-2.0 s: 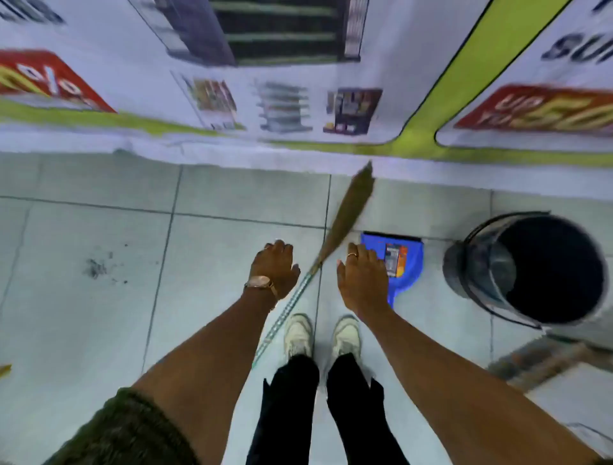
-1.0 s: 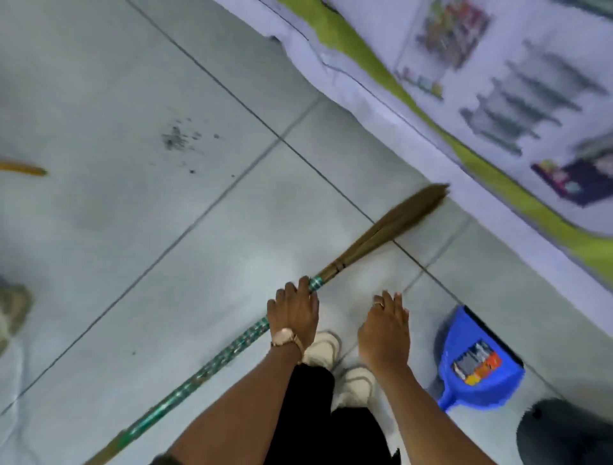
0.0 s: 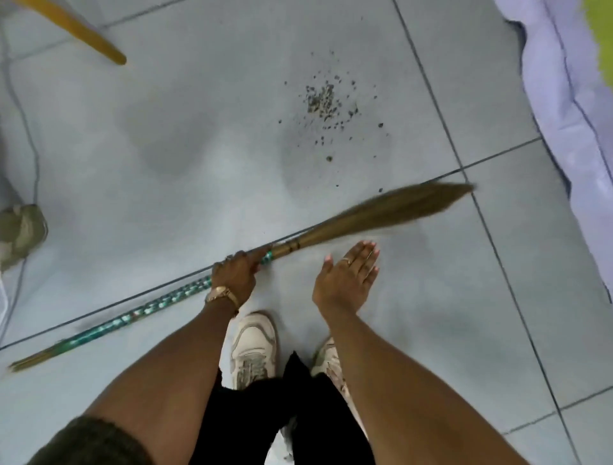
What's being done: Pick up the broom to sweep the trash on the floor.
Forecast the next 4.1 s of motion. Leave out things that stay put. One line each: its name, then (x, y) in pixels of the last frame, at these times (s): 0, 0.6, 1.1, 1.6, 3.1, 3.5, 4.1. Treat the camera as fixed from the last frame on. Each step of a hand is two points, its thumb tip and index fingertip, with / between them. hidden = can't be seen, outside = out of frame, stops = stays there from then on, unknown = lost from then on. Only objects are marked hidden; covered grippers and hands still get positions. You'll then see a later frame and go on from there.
grass broom with green handle: (282, 249) (276, 164) (187, 202) (280, 221) (255, 157) (199, 216) (265, 270)
small pile of brown debris: (324, 103) (324, 103) (324, 103) (346, 96) (345, 113) (346, 120) (346, 120)
left hand: (253, 264)/(267, 240) (256, 186)/(260, 167) (188, 234)/(182, 213) (270, 251)/(265, 225) (230, 182)/(241, 152) (178, 265)/(176, 221) (263, 318)/(251, 292)
right hand: (332, 256)/(368, 243) (320, 206)/(354, 189) (297, 191)/(333, 170) (315, 212)/(352, 195) (363, 216)/(391, 189) (330, 257)/(365, 226) (347, 282)/(380, 253)

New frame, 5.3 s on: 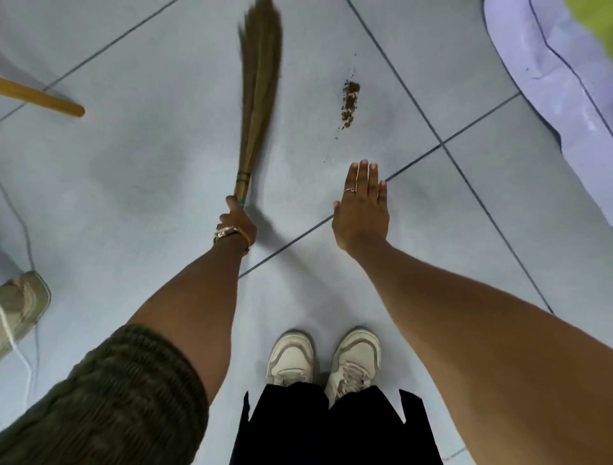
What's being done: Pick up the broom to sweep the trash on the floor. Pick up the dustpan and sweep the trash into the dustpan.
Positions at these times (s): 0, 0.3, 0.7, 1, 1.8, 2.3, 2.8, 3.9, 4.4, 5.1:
grass broom with green handle: (242, 184) (264, 174) (242, 224) (350, 320) outside (545, 450) outside (255, 180) (251, 211) (249, 219)
blue plastic dustpan: outside outside outside outside outside outside outside (388, 170) (394, 167) (390, 173)
small pile of brown debris: (350, 103) (350, 103) (380, 101) (362, 114) (362, 114) (362, 114) (362, 114) (362, 114) (398, 142) (383, 165)
left hand: (245, 224)/(229, 200) (254, 216)/(247, 186) (216, 283)/(210, 240) (347, 370)/(307, 338) outside (549, 462)/(549, 442) outside (250, 188)/(253, 161) (253, 218)/(270, 193) (251, 224)/(254, 200)
right hand: (343, 197)/(361, 163) (371, 211)/(390, 176) (394, 322)/(430, 279) outside/(563, 440) outside outside outside (417, 202)/(439, 187) (419, 201)/(432, 193) (434, 216)/(441, 206)

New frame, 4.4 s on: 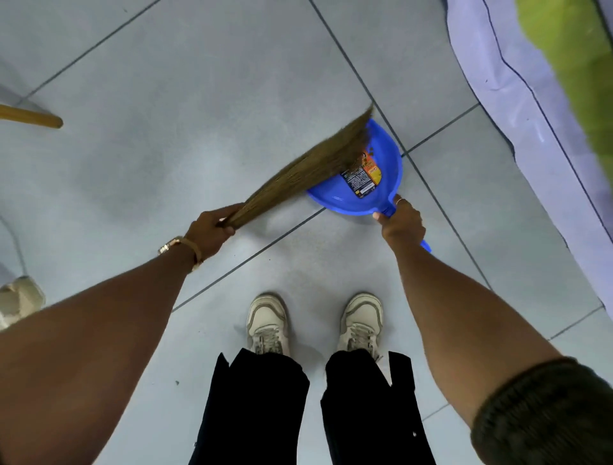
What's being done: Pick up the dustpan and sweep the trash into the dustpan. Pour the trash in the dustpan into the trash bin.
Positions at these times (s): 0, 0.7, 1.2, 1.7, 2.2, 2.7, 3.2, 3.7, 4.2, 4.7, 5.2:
grass broom with green handle: (225, 225) (224, 232) (209, 293) hidden hidden hidden outside outside outside outside (542, 418)
blue plastic dustpan: (362, 175) (359, 180) (373, 203) outside hidden outside outside outside outside outside outside
small pile of brown debris: (358, 160) (353, 173) (365, 189) outside hidden outside outside hidden hidden hidden hidden
left hand: (227, 231)/(242, 207) (225, 237)/(228, 213) (210, 308)/(224, 263) unknown
right hand: (377, 213)/(390, 205) (391, 226)/(399, 216) (408, 273)/(427, 241) unknown

